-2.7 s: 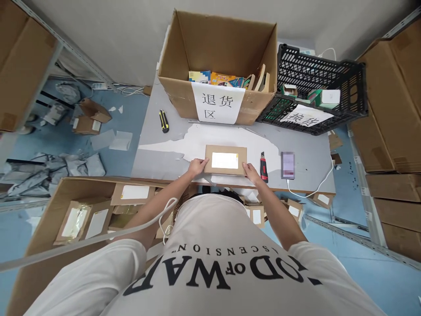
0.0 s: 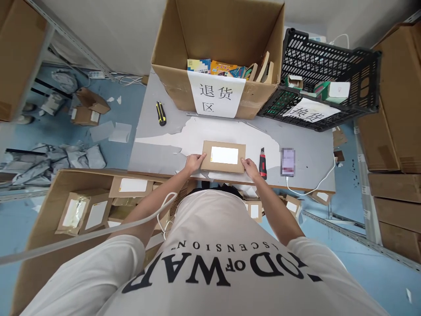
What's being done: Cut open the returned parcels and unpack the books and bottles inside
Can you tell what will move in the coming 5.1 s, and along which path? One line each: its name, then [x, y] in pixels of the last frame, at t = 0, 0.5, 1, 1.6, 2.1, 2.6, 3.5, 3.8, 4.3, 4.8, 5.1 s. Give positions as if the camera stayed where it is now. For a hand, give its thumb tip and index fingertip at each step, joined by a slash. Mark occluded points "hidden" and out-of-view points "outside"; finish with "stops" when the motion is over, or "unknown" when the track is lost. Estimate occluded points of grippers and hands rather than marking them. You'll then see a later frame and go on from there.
red and black utility knife: [262, 164] [262, 164] [262, 164] [262, 164] [262, 162] [245, 144] [240, 156] [260, 161] [271, 160] [253, 168] [256, 166]
left hand: [206, 155]/[204, 163] [202, 167]/[203, 162] [205, 168]/[206, 165] [208, 164]/[205, 155] [207, 165]/[205, 155] [215, 177]/[220, 165] [213, 172]/[221, 164] [213, 172]/[221, 164] [218, 170]/[222, 156] [220, 170]/[218, 143] [221, 170]/[218, 143]
right hand: [242, 159]/[243, 165] [244, 170]/[244, 164] [239, 173]/[241, 166] [243, 163]/[245, 167] [256, 170]/[265, 164] [248, 154]/[247, 139] [251, 157]/[233, 155] [274, 166]/[255, 159] [274, 169]/[272, 158] [255, 174]/[256, 165] [257, 173]/[259, 164]

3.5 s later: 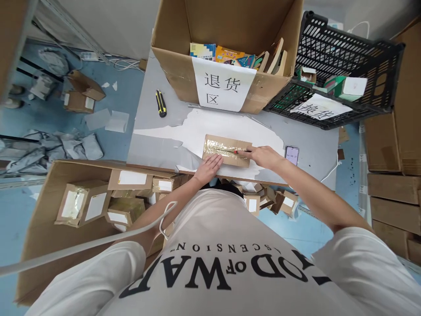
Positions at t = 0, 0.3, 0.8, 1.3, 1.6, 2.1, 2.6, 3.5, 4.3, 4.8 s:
red and black utility knife: [245, 154] [265, 160] [277, 159] [257, 166] [260, 164] [259, 165] [263, 175] [264, 163] [264, 161] [255, 157]
left hand: [215, 169]/[224, 161] [215, 169]/[224, 160] [220, 167]/[225, 153] [223, 167]/[222, 138] [223, 167]/[222, 138] [223, 166]/[222, 139] [223, 165]/[223, 139] [227, 167]/[220, 138] [206, 140]/[206, 138] [207, 141]/[208, 139]
right hand: [255, 156]/[236, 152] [278, 165]/[259, 157] [278, 169]/[277, 157] [258, 173]/[260, 163] [260, 172]/[262, 162] [260, 172]/[260, 163] [264, 182]/[260, 172] [264, 165]/[266, 160] [264, 164]/[264, 162] [255, 157]/[255, 158]

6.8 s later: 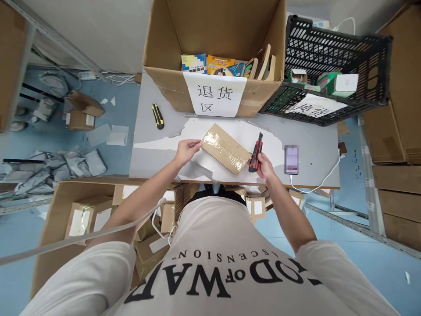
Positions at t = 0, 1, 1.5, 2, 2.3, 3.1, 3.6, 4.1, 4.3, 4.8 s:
red and black utility knife: [256, 153] [255, 161] [258, 160] [258, 174] [266, 176] [259, 163] [256, 169] stops
right hand: [257, 153]/[255, 154] [255, 165]/[256, 155] [258, 167]/[256, 156] [259, 178]/[255, 167] [268, 179]/[264, 168] [261, 164]/[262, 160] [229, 154]/[226, 142] [232, 131]/[233, 133] [233, 128]/[235, 127] [229, 162]/[226, 150]

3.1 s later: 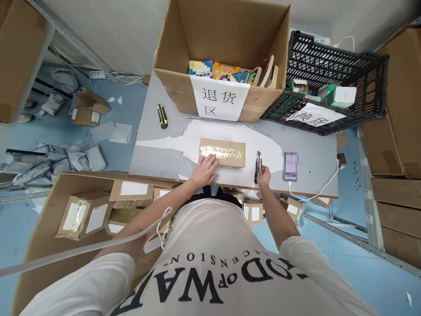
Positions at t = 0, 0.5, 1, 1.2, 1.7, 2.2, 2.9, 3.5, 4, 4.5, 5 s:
white leaflet with blue picture: hidden hidden hidden hidden hidden [218, 159] [218, 159] [218, 159] [218, 159] [222, 157] [179, 129]
left hand: [217, 175]/[220, 160] [218, 179]/[219, 161] [216, 180]/[219, 163] [213, 174]/[217, 160] [203, 166]/[205, 144] [201, 162]/[205, 143] [215, 163]/[216, 161] [211, 171]/[202, 143] [210, 168]/[200, 142] [215, 158]/[215, 157] [170, 137]/[169, 137]
right hand: [261, 169]/[261, 165] [230, 156]/[227, 144] [233, 134]/[235, 136] [234, 131]/[237, 131] [229, 164]/[227, 152] [229, 167]/[227, 167] [229, 164]/[224, 162] [231, 174]/[245, 150] [237, 165]/[245, 147] [228, 156]/[227, 153] [241, 148]/[239, 145]

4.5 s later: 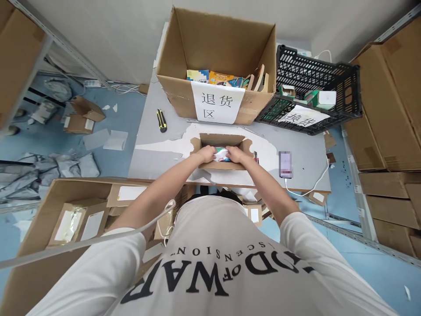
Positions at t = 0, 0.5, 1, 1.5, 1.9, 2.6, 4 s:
small taped cardboard parcel: [221, 153] [221, 152] [220, 154] [221, 153] [221, 156] [221, 153] [217, 129]
white leaflet with blue picture: [221, 155] [180, 129] [174, 150] [173, 155] stops
green product box: [220, 152] [220, 152] [217, 154] [218, 153] [219, 149] [217, 142] [230, 163]
left hand: [214, 157]/[214, 156] [171, 136]/[170, 137] [175, 149]/[171, 141] [214, 162]/[205, 162] [218, 174]/[210, 167] [218, 172]/[212, 162] [226, 168]/[226, 166]
right hand: [227, 155]/[225, 152] [239, 145]/[237, 143] [234, 157]/[229, 151] [234, 161]/[229, 150] [228, 157]/[230, 145] [222, 150]/[220, 136] [235, 173]/[229, 175]

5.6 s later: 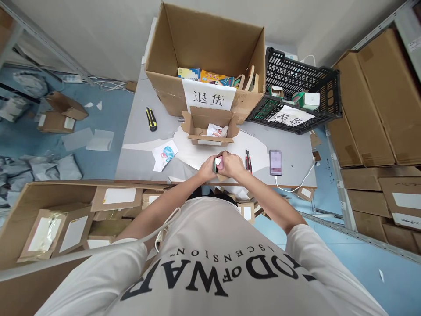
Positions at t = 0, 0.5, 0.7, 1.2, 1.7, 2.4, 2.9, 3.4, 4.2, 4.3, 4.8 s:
green product box: [218, 165] [213, 155] [215, 155] stops
pink bottle: [220, 162] [223, 147] [233, 143] [236, 137] [222, 139] [224, 147] [230, 145] [232, 145] [228, 148] [228, 148] [237, 150]
left hand: [221, 173]/[219, 156] [219, 161]/[212, 147] [219, 163]/[211, 146] [213, 166]/[198, 148] [231, 169]/[222, 144] [228, 175]/[217, 149] [221, 176]/[215, 153] [223, 174]/[221, 161] [228, 180]/[210, 158] [229, 181]/[211, 158] [217, 166]/[233, 171]
right hand: [222, 167]/[223, 157] [227, 154]/[228, 134] [243, 152]/[244, 125] [263, 145]/[262, 134] [234, 162]/[214, 160] [239, 124]/[234, 112] [241, 127]/[242, 117] [250, 128]/[247, 120] [247, 122]/[245, 119] [248, 122]/[246, 119] [262, 124]/[251, 119]

